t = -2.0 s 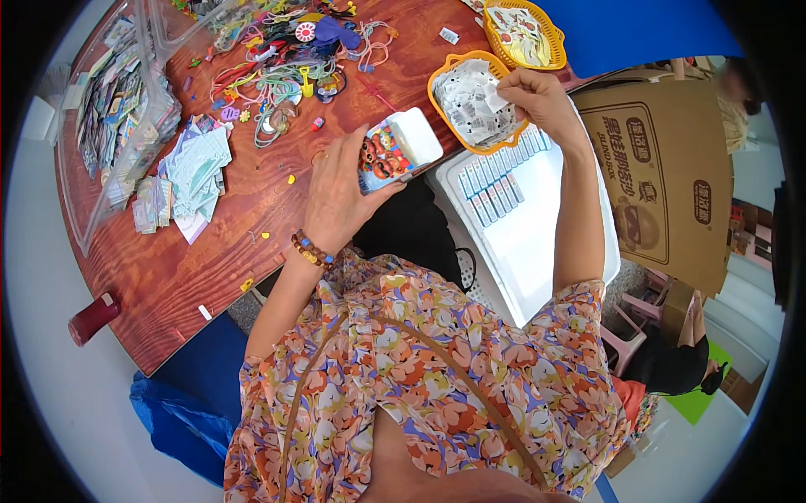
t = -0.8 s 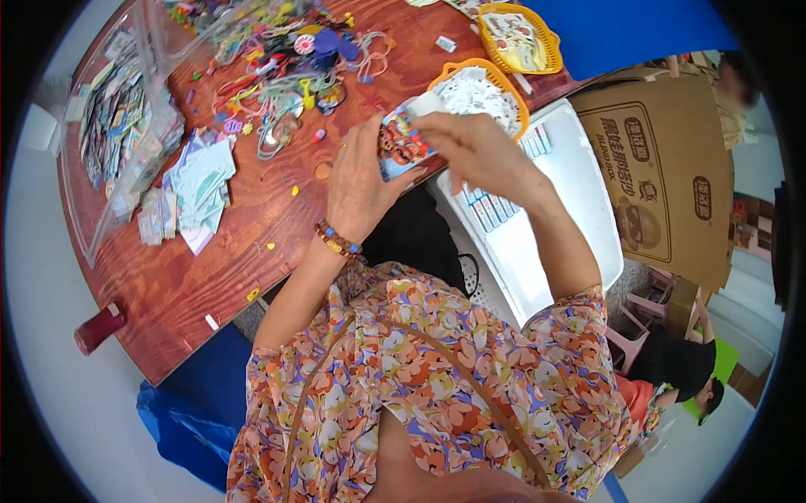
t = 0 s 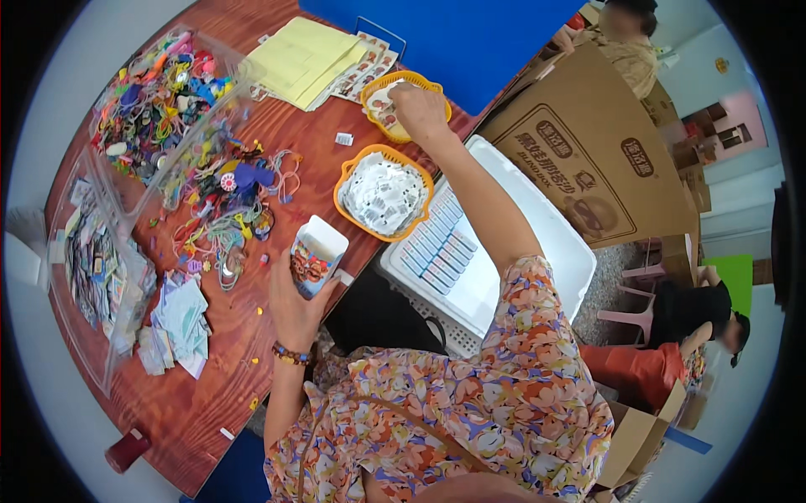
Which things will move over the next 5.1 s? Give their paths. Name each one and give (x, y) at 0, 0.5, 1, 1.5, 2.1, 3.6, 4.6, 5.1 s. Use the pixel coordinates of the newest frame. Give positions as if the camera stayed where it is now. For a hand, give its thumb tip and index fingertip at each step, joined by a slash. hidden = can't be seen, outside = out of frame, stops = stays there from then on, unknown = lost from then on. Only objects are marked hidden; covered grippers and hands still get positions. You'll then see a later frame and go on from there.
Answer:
small blue cartoon box: (314, 259) (313, 260) (313, 247) (283, 261) (266, 262) (288, 309) (295, 317) (298, 316)
yellow-backed sticker: hidden (397, 102) (358, 146) (274, 246) hidden hidden hidden hidden
left hand: (332, 281)/(291, 250) (331, 281)/(289, 249) (330, 269)/(283, 242) (311, 273)/(257, 253) (296, 272)/(235, 258) (280, 314)/(264, 292) (287, 317)/(273, 295) (287, 317)/(262, 294)
right hand: (400, 100)/(398, 101) (401, 109)/(406, 107) (368, 136)/(366, 130) (291, 244)/(288, 234) (291, 266)/(278, 241) (292, 283)/(281, 281) stops

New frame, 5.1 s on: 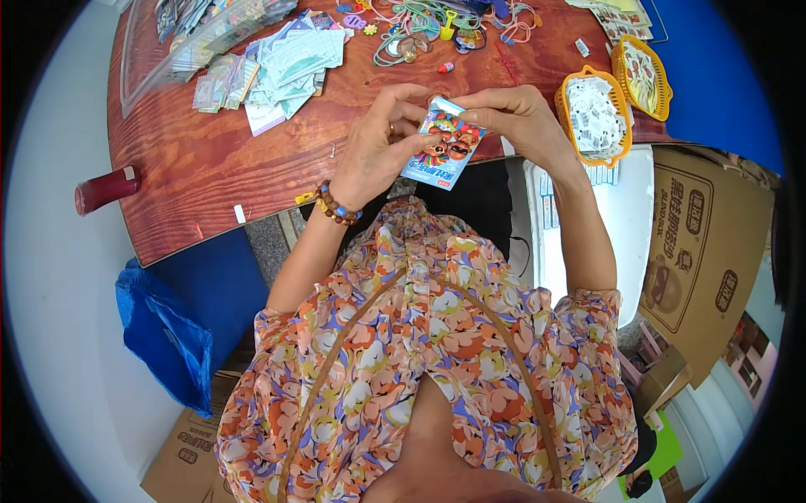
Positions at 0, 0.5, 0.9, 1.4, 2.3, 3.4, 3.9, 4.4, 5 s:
small blue cartoon box: (445, 145) (445, 148) (443, 151) (455, 151) (469, 146) (531, 212) (514, 217) (591, 213) hidden
left hand: (434, 137)/(424, 96) (437, 141)/(430, 100) (438, 141)/(440, 103) (445, 141)/(451, 105) (456, 151)/(450, 93) (520, 203)/(546, 175) (517, 199)/(530, 188) (476, 196)/(490, 175) (391, 146)/(391, 130)
right hand: (466, 117)/(450, 103) (471, 130)/(454, 110) (465, 143)/(455, 117) (484, 140)/(471, 115) (491, 143)/(480, 114) (532, 226)/(528, 202) (515, 227)/(510, 210) (594, 216)/(595, 223) (577, 209)/(582, 200)

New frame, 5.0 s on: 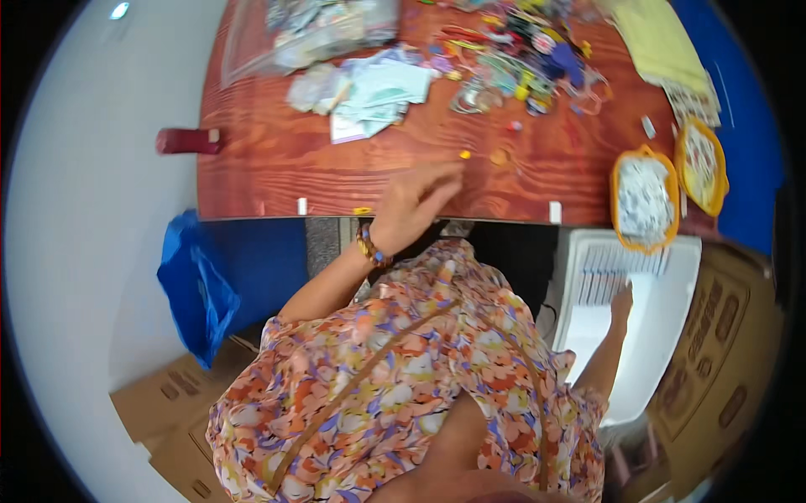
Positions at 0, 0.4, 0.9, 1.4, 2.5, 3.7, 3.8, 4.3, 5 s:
bunch of clear card packets: (317, 88) (313, 90) (323, 85) (336, 75) (351, 71) stops
pile of pale green paper slips: (382, 94) (382, 94) (382, 94) (396, 78) (384, 94) (377, 103) stops
left hand: (445, 185)/(448, 169) (305, 95)/(275, 90) (331, 98)/(304, 82) (381, 104)/(353, 76) (367, 122)/(334, 94) (191, 270)/(190, 271) (192, 261)/(193, 262) (212, 252)/(212, 257) (213, 257)/(213, 273)
right hand: (620, 288)/(627, 279) (661, 277)/(672, 266) (556, 188)/(555, 163) (459, 189)/(447, 171) (424, 134)/(419, 107) (367, 190)/(360, 181) (370, 189)/(362, 179) (371, 184)/(367, 177) (371, 180)/(367, 174)

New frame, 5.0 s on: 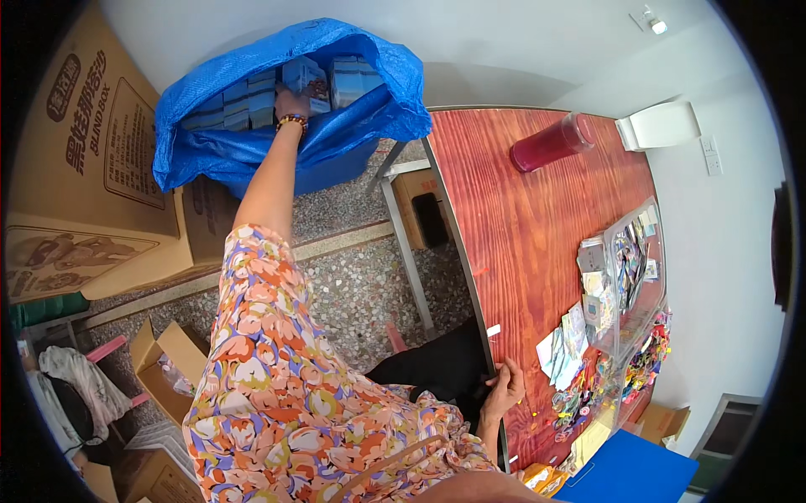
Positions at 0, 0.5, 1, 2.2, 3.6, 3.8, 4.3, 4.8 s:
stack of flat blue cartons: (306, 83) (345, 169) (484, 322) (512, 301) (468, 310) (465, 292) (453, 281) (446, 267)
thin rubber band: hidden hidden hidden (510, 338) (494, 343) (492, 343) (482, 338) (461, 345)
left hand: (313, 87)/(282, 84) (327, 190)/(332, 170) (479, 319)/(480, 289) (516, 283)/(505, 264) (485, 286)/(483, 280) (481, 266)/(482, 261) (466, 240)/(478, 251) (453, 225)/(471, 236)
right hand: (506, 366)/(506, 358) (501, 364)/(502, 353) (483, 350)/(518, 317) (509, 350)/(511, 341) (504, 347)/(499, 350) (491, 358)/(486, 361) (484, 360)/(485, 361) (463, 358)/(456, 358)

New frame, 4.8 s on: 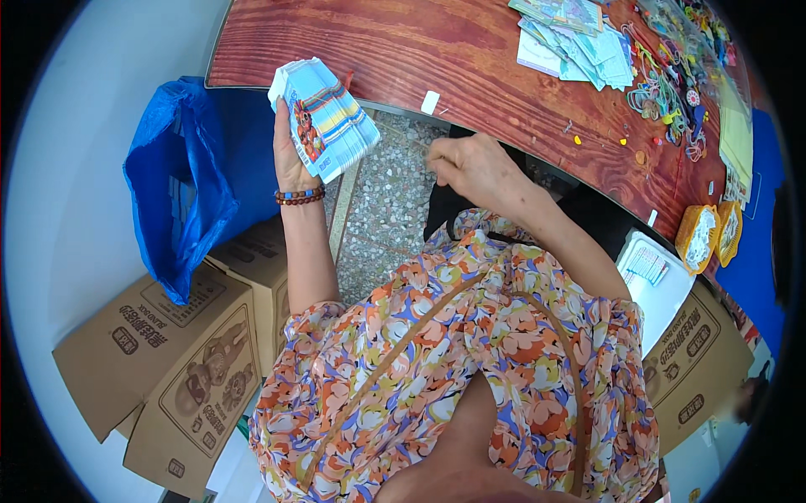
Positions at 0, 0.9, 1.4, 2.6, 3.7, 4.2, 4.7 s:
stack of flat blue cartons: (324, 119) (347, 207) (402, 126) (459, 3) outside outside outside
small blue cartoon box: hidden hidden hidden (477, 6) (475, 10) (483, 20) (500, 17)
left hand: (276, 103)/(305, 81) (336, 181)/(348, 168) (388, 97)/(379, 86) (460, 26)/outside (458, 56)/outside (457, 58)/(457, 4) (462, 46)/outside
right hand: (437, 159)/(438, 163) (439, 134)/(426, 126) (432, 121)/(429, 85) (476, 2)/(495, 14) (480, 3)/(492, 19) (493, 20)/(508, 37) (510, 19)/(523, 37)

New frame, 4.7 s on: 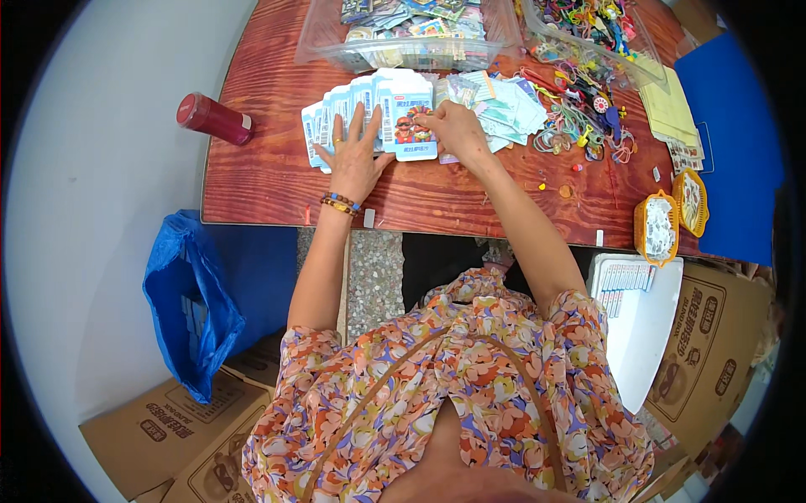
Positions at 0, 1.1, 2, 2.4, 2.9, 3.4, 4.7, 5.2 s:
small blue cartoon box: (412, 119) (431, 122) (463, 166) (475, 160) (511, 186) (525, 211) (541, 242) (536, 239)
left hand: (389, 156)/(381, 110) (407, 148)/(395, 115) (464, 184)/(441, 139) (483, 192)/(455, 143) (509, 190)/(494, 161) (513, 211)/(514, 170) (532, 240)/(535, 199) (528, 238)/(525, 194)
right hand: (418, 118)/(435, 129) (441, 132)/(451, 136) (483, 146)/(478, 151) (516, 151)/(511, 142) (534, 176)/(532, 156) (548, 191)/(544, 182) (566, 208)/(553, 200) (563, 219)/(552, 205)

